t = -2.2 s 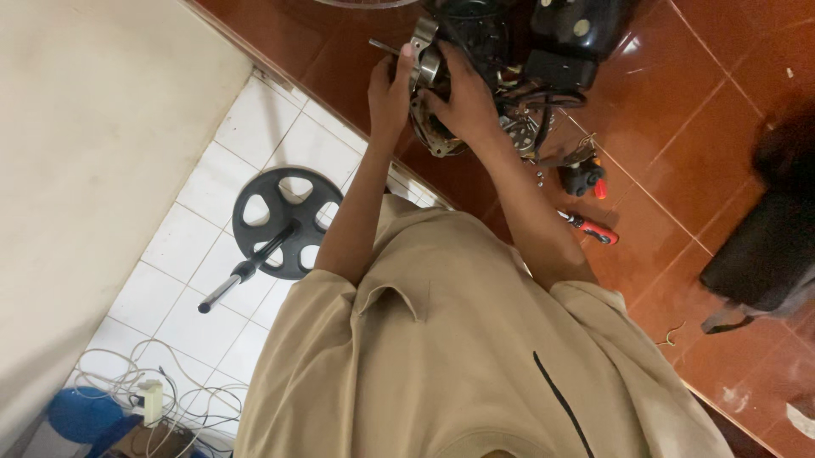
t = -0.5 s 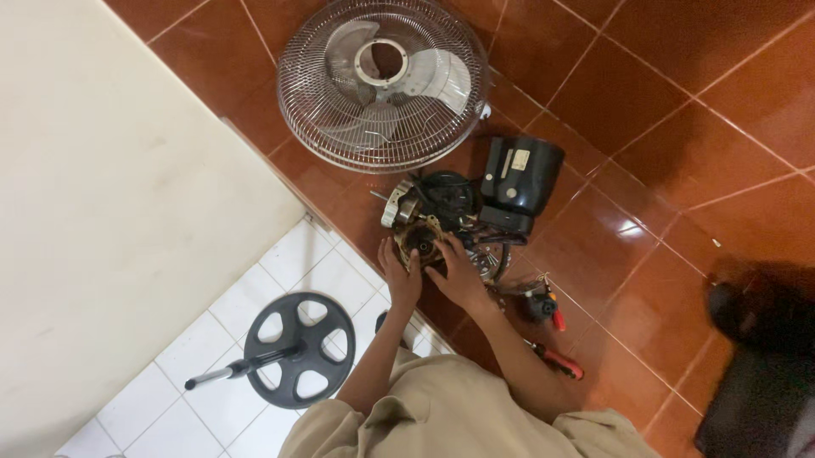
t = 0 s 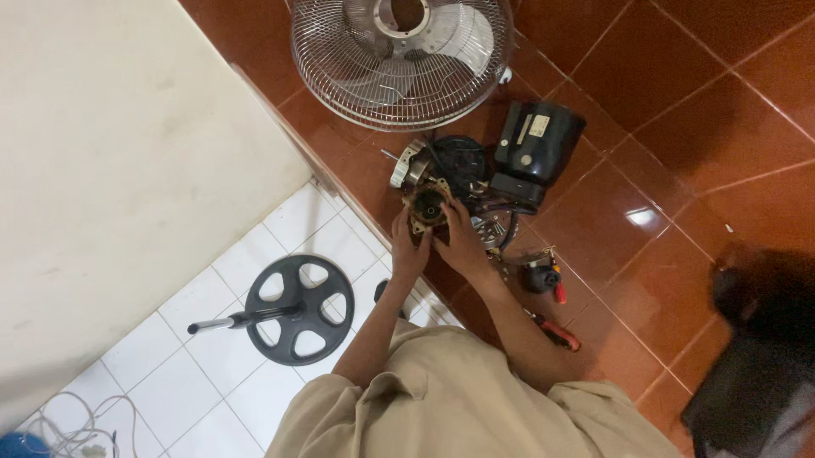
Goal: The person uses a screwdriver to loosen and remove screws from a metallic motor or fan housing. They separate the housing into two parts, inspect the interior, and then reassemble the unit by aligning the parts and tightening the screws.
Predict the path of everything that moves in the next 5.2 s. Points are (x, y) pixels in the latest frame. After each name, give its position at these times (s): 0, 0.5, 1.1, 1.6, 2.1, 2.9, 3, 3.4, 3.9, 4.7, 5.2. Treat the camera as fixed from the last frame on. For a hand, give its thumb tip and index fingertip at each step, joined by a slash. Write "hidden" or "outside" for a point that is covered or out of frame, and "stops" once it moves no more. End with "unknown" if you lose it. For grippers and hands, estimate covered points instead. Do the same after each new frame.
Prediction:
square stator with copper windings: (429, 205) (427, 199) (426, 187) (426, 192) (436, 194) (440, 192) (440, 191) (453, 181) (465, 184) (491, 186) (491, 184)
silver motor end cap with bearing: hidden hidden hidden hidden (426, 209) (432, 204) (430, 205) (436, 204) (439, 207) (436, 220) (447, 229)
right hand: (434, 237)/(444, 204) (434, 236)/(446, 196) (433, 223)/(445, 176) (429, 213)/(445, 169) (431, 217)/(452, 167) (430, 215)/(464, 167) (432, 214)/(464, 167) (438, 205)/(471, 164) (473, 199)/(482, 166) (518, 182)/(488, 174) (519, 183)/(491, 171)

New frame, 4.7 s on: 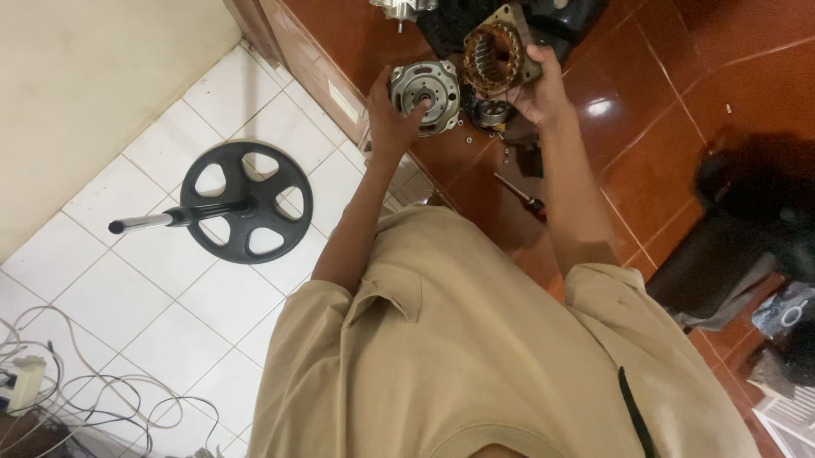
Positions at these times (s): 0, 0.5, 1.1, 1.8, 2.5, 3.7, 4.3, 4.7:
silver motor cover with rotor and shaft: (402, 6) (402, 6) (402, 6) (402, 6) (402, 6) (402, 6) (387, 1) (393, 3)
square stator with copper windings: (498, 53) (499, 50) (490, 52) (419, 78) (417, 74) (402, 73) (411, 75) (412, 76)
silver motor end cap with bearing: (425, 98) (436, 112) (426, 104) (399, 95) (394, 92) (383, 90) hidden hidden
left hand: (427, 104)/(387, 68) (409, 95)/(402, 85) (404, 79)/(408, 90) (381, 51)/(400, 65) (377, 57)/(384, 73) (401, 83)/(381, 70) (399, 75)/(378, 67) (399, 74)/(382, 64)
right hand: (533, 48)/(492, 38) (535, 48)/(496, 35) (491, 72)/(505, 30) (413, 118)/(439, 50) (405, 110)/(442, 48) (404, 91)/(417, 28) outside/(401, 7) unknown

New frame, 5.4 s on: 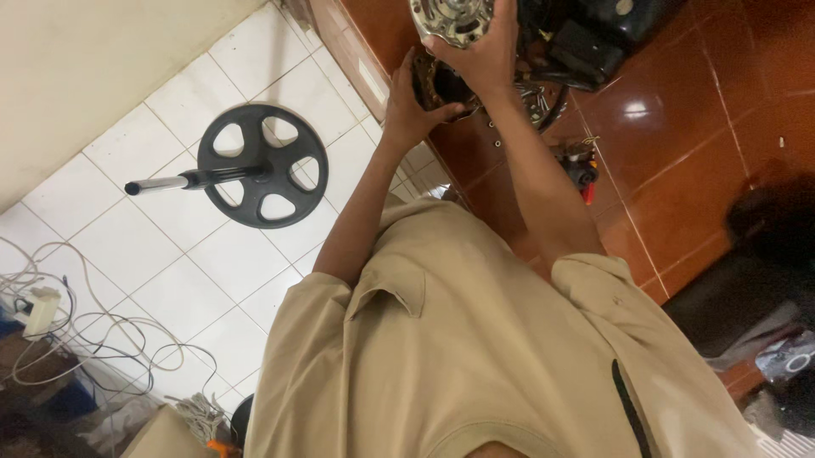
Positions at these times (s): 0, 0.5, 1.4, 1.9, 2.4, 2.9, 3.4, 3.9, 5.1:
silver motor cover with rotor and shaft: (455, 15) (477, 61) (454, 81) (453, 87) (442, 90) (435, 81) (433, 66) (436, 65) (437, 44)
square stator with copper windings: (444, 81) (427, 82) (419, 97) (416, 101) (415, 106) (408, 96) (406, 82) (408, 80) (417, 62)
left hand: (464, 111)/(409, 48) (448, 114)/(402, 51) (441, 131)/(398, 51) (440, 132)/(397, 57) (434, 132)/(390, 80) (415, 109)/(400, 88) (411, 97)/(399, 79) (410, 96)/(400, 78) (414, 71)/(407, 68)
right hand: (429, 44)/outside (447, 110)/(507, 53) (432, 123)/(480, 76) (434, 131)/(485, 67) (430, 131)/(477, 60) (422, 119)/(465, 48) (413, 101)/(469, 38) (410, 101)/(470, 39) (414, 76)/(461, 24)

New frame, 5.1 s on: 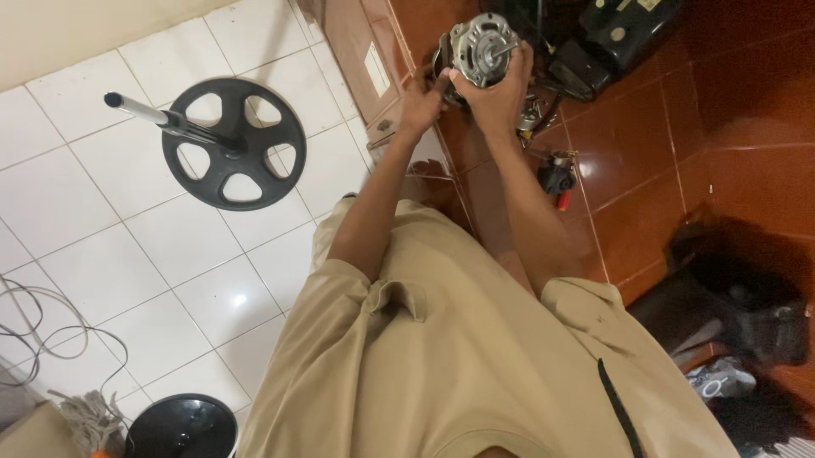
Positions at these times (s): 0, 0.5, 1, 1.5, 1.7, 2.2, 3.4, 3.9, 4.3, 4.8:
silver motor cover with rotor and shaft: (484, 50) (487, 49) (487, 55) (516, 47) (507, 52) (489, 58) (484, 63) (481, 61) stops
silver motor end cap with bearing: (444, 84) (445, 84) (449, 91) (457, 96) (458, 98) (452, 98) hidden hidden hidden hidden
right hand: (453, 75)/(510, 37) (457, 75)/(511, 36) (461, 81)/(510, 37) (489, 64)/(525, 31) (478, 73)/(518, 34) (459, 88)/(516, 47) (464, 106)/(508, 39) (455, 100)/(509, 44) (459, 107)/(504, 44) (457, 109)/(505, 45)

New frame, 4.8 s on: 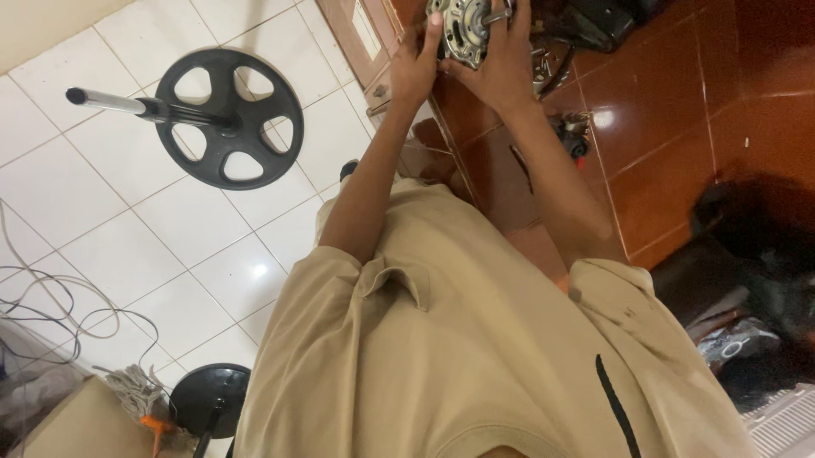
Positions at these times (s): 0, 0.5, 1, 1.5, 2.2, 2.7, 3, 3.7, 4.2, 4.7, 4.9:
silver motor cover with rotor and shaft: (463, 23) (470, 33) (481, 43) (460, 36) stops
black plastic oscillation gearbox: (572, 136) (572, 136) (572, 136) (572, 136) (571, 130) (585, 92) (598, 86) (594, 86) (577, 89) stops
small metal nut: hidden hidden (527, 89) (527, 89) (527, 89) (527, 89) (527, 89) (527, 89) (527, 89) (496, 88) (492, 87)
left hand: (438, 26)/(424, 25) (457, 32)/(429, 21) (461, 36)/(433, 17) (486, 107)/(474, 97) (485, 113)/(482, 92) (483, 103)/(479, 90) (482, 103)/(480, 91) (482, 102)/(479, 91) (479, 101)/(477, 95) (464, 95)/(462, 89) (460, 93)/(456, 88)
right hand: (451, 70)/outside (510, 77)/(532, 51) (516, 134)/(519, 128) (528, 129)/(530, 121) (524, 101)/(530, 106) (551, 68)/(552, 71) (563, 58)/(563, 60) (548, 81)/(560, 70) (519, 95)/(524, 91) (529, 99)/(525, 102) (524, 104)/(520, 107)

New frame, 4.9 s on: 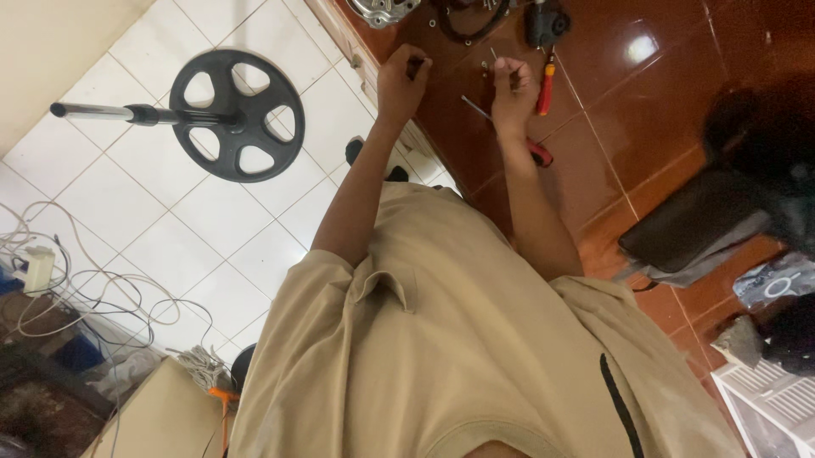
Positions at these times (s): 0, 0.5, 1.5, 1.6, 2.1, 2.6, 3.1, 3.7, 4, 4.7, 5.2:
long thin metal screw: (494, 55) (445, 72) (403, 35) (398, 35) (398, 37) (399, 41) (399, 44) (398, 45) (399, 41) (403, 41) (387, 47)
small metal nut: (427, 61) (405, 63) (391, 43) (386, 42) (381, 45) (379, 50) (379, 53) (380, 52) (380, 49) (390, 47) (373, 54)
left hand: (427, 61)/(421, 57) (410, 58)/(406, 53) (407, 57)/(401, 37) (408, 54)/(402, 35) (407, 54)/(406, 37) (404, 54)/(406, 41) (404, 52)/(408, 44) (403, 52)/(407, 45) (403, 53)/(407, 45) (399, 50)/(403, 45) (392, 57)/(397, 47)
right hand: (500, 61)/(498, 65) (453, 74)/(455, 70) (404, 38)/(409, 31) (402, 39)/(406, 30) (402, 44)/(408, 35) (404, 44)/(409, 34) (406, 47)/(408, 40) (408, 47)/(409, 42) (406, 43)/(411, 39) (406, 46)/(413, 36) (396, 51)/(396, 42)

